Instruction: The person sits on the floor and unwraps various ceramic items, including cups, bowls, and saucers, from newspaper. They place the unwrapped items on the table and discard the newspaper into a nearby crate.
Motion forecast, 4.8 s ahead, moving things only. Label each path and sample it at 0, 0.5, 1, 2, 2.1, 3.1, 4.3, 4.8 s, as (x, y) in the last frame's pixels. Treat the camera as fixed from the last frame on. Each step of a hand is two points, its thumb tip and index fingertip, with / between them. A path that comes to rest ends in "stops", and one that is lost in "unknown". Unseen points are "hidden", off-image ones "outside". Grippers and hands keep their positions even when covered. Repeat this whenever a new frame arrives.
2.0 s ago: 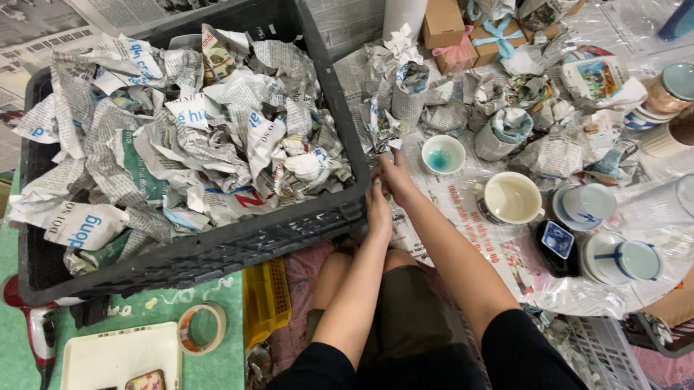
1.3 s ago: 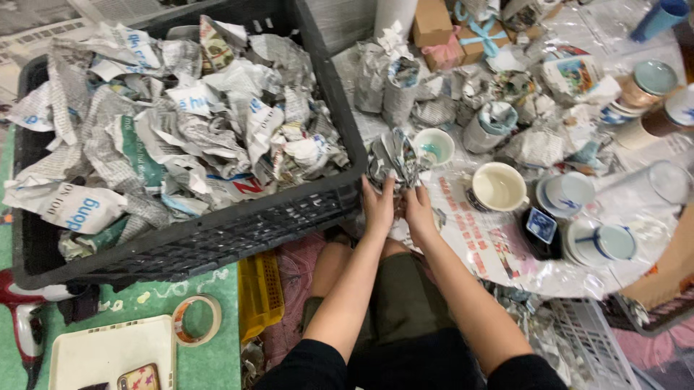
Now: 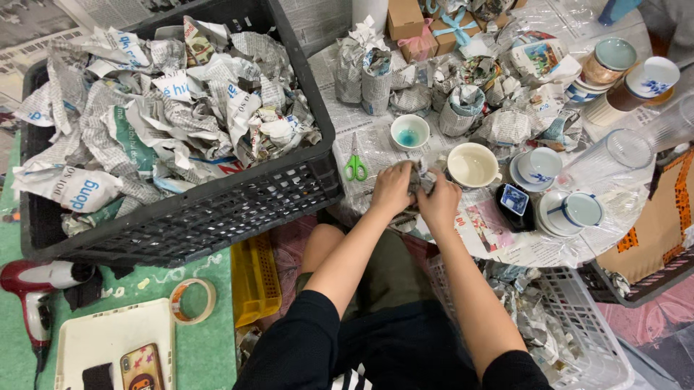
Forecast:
crumpled newspaper wrapping: (419, 182) (368, 109) (270, 122) (286, 118) stops
pale green spouted bowl: hidden (381, 199) (381, 199) (416, 194) (415, 193) (435, 177) (461, 178) (415, 177)
cream mug with dark pattern: (473, 166) (473, 166) (473, 166) (473, 166) (473, 166) (475, 166) (470, 158) (418, 154)
left hand: (411, 195)/(410, 162) (370, 160)/(353, 90) (259, 133)/(258, 121) (396, 201)/(385, 183) (392, 198)/(377, 180) (429, 182)/(424, 181) (447, 171)/(441, 156) (398, 177)/(390, 163)
right hand: (419, 185)/(431, 171) (380, 140)/(386, 123) (270, 139)/(270, 132) (430, 212)/(430, 216) (436, 212)/(444, 210) (472, 193)/(474, 184) (469, 191)/(492, 181) (443, 190)/(444, 185)

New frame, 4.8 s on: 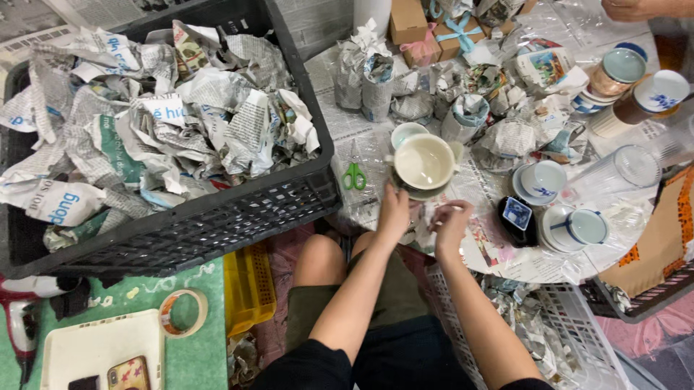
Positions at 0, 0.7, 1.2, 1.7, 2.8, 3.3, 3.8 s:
pale green spouted bowl: (421, 188) (353, 140) (356, 150) (357, 153) stops
cream mug with dark pattern: (424, 164) (352, 117) (356, 130) stops
green-handled scissors: (354, 170) (376, 179) (416, 198) (437, 195) (485, 244) (623, 274) (594, 259)
left hand: (403, 188)/(395, 172) (351, 138)/(336, 133) (354, 154)/(335, 146) (351, 155)/(331, 151) (488, 263)/(490, 259) (469, 253)/(474, 243) (466, 212)/(472, 210)
right hand: (450, 202)/(451, 196) (367, 195)/(375, 178) (417, 210)/(426, 192) (439, 208)/(447, 193) (518, 269)/(504, 264) (668, 288)/(645, 283) (637, 255)/(659, 250)

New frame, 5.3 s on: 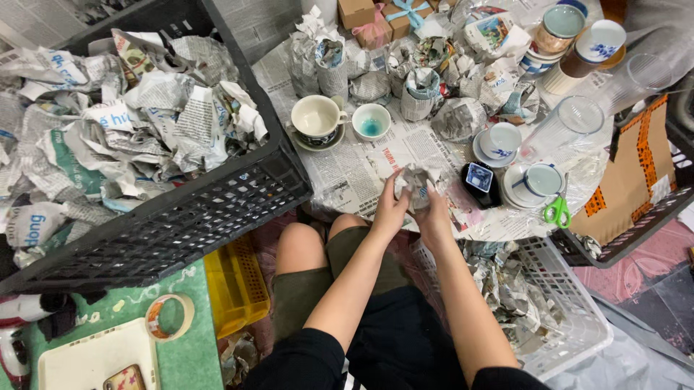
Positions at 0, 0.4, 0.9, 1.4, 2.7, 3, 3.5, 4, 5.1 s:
newspaper wrapping with blue lettering: (414, 186) (383, 219) (359, 236) (349, 239) (335, 244) (346, 246) (349, 245) (334, 253) (359, 245)
orange-brown cup with white interior: hidden hidden hidden hidden (354, 251) (355, 249) (356, 245) (354, 249) (397, 236)
left hand: (410, 186)/(403, 167) (374, 232)/(362, 208) (348, 259)/(341, 248) (325, 263)/(318, 264) (308, 253)/(260, 256) (349, 263)/(340, 242) (353, 255)/(344, 244) (304, 239)/(291, 231) (323, 239)/(334, 223)
right hand: (431, 186)/(420, 177) (396, 215)/(402, 199) (363, 238)/(366, 224) (362, 234)/(365, 227) (370, 244)/(377, 241) (381, 238)/(379, 235) (373, 251)/(379, 233) (364, 251)/(371, 226) (407, 222)/(403, 211)

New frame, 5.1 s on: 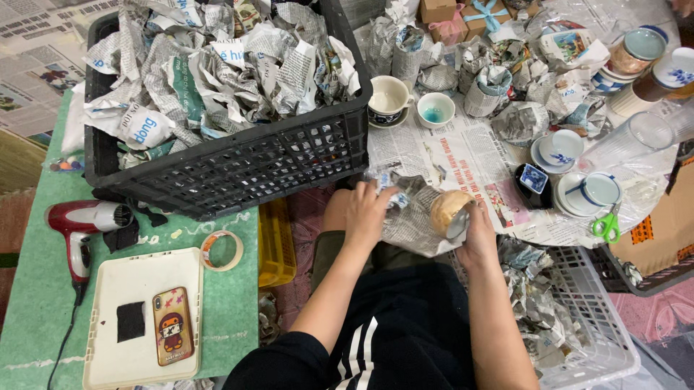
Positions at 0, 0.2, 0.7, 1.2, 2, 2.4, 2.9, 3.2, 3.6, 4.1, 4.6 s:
newspaper wrapping with blue lettering: (412, 217) (415, 223) (418, 213) (327, 104) (306, 80) (303, 85) stops
orange-brown cup with white interior: (452, 213) (450, 210) (465, 208) (471, 205) (440, 181) (438, 178) (435, 179) (434, 154) (445, 106) (437, 87) (433, 91)
left hand: (381, 204)/(394, 191) (403, 229)/(412, 207) (399, 235)/(414, 221) (332, 137)/(324, 102) (334, 105)/(319, 110) (357, 101)/(359, 83) (419, 178)/(416, 188) (418, 158)/(415, 168) (410, 129)/(405, 129) (390, 117)/(381, 115) (389, 115)/(381, 113)
right hand: (466, 200)/(462, 191) (466, 207)/(457, 197) (488, 201)/(472, 194) (490, 195)/(473, 183) (457, 173)/(447, 165) (454, 180)/(444, 172) (446, 182)/(450, 175) (424, 177)/(447, 136) (434, 126)/(462, 88) (423, 103)/(450, 69) (422, 117)/(438, 70)

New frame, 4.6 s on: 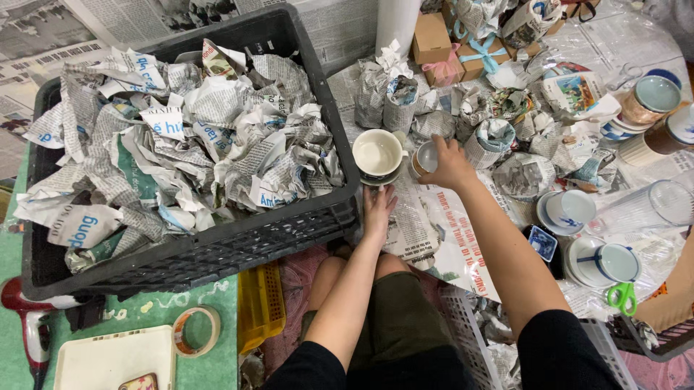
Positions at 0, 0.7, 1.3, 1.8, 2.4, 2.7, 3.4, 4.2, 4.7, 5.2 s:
pale green spouted bowl: (378, 177) (370, 167) (364, 140) (365, 141) (359, 139) (359, 139) (359, 139) (359, 139) (363, 136) (358, 126)
cream mug with dark pattern: (377, 154) (371, 143) (427, 184) (411, 206) (365, 191) (367, 182) hidden hidden hidden hidden
tall newspaper-wrapped bundle: (374, 91) (374, 91) (374, 91) (374, 91) (374, 91) (374, 91) (380, 84) (398, 197) (398, 213) (398, 212)
left hand: (381, 182)/(372, 174) (379, 172)/(378, 163) (372, 151)/(374, 149) (369, 162)/(375, 156) (401, 144)/(384, 126) (373, 103)/(362, 94) (376, 124)/(366, 119) (364, 204)/(392, 191) (365, 214)/(391, 213) (366, 212)/(387, 207)
right hand: (418, 184)/(434, 132) (367, 176)/(375, 113) (412, 205)/(447, 165) (392, 224)/(425, 193) (368, 206)/(390, 171) (411, 129)/(420, 100) (353, 103)/(358, 75) (418, 169)/(422, 127) (356, 159)/(360, 145) (367, 128)/(364, 121)

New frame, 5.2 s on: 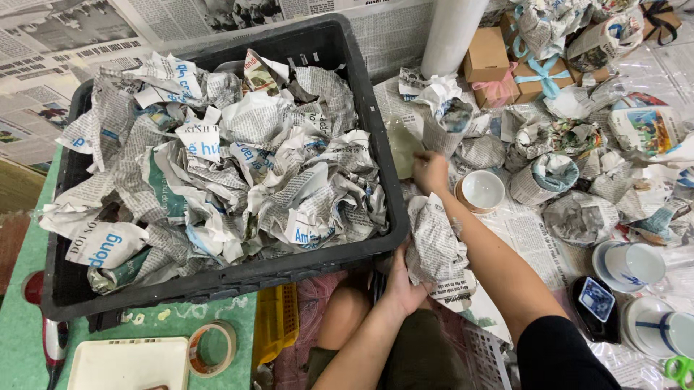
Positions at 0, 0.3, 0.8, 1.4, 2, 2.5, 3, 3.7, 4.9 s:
pale green spouted bowl: (402, 148) (402, 130) (398, 125) stops
cream mug with dark pattern: hidden hidden (412, 218) (413, 191) (407, 176) stops
orange-brown cup with white interior: (481, 191) (481, 191) (481, 191) (481, 191) (481, 191) (481, 191) (472, 182) hidden (408, 180)
small white bowl with turquoise center: (467, 206) (467, 206) (467, 206) (467, 206) (467, 206) (467, 206) (460, 189) hidden (410, 192)
tall newspaper-wrapped bundle: (434, 241) (430, 237) (449, 256) (436, 248) (432, 242) (439, 245) (448, 246) (430, 235) (439, 265)
left hand: (402, 242)/(425, 237) (398, 241)/(422, 235) (417, 251)/(446, 251) (404, 248)/(434, 240) (401, 246)/(430, 238) (409, 245)/(435, 242) (419, 242)/(441, 243) (404, 239)/(428, 236) (404, 267)/(436, 261)
right hand: (414, 152)/(411, 144) (388, 146)/(400, 127) (424, 213)/(414, 190) (420, 190)/(423, 177) (413, 169)/(417, 159) (475, 187)/(484, 163) (459, 193)/(475, 156) (390, 168)/(377, 138) (453, 341)/(463, 310)

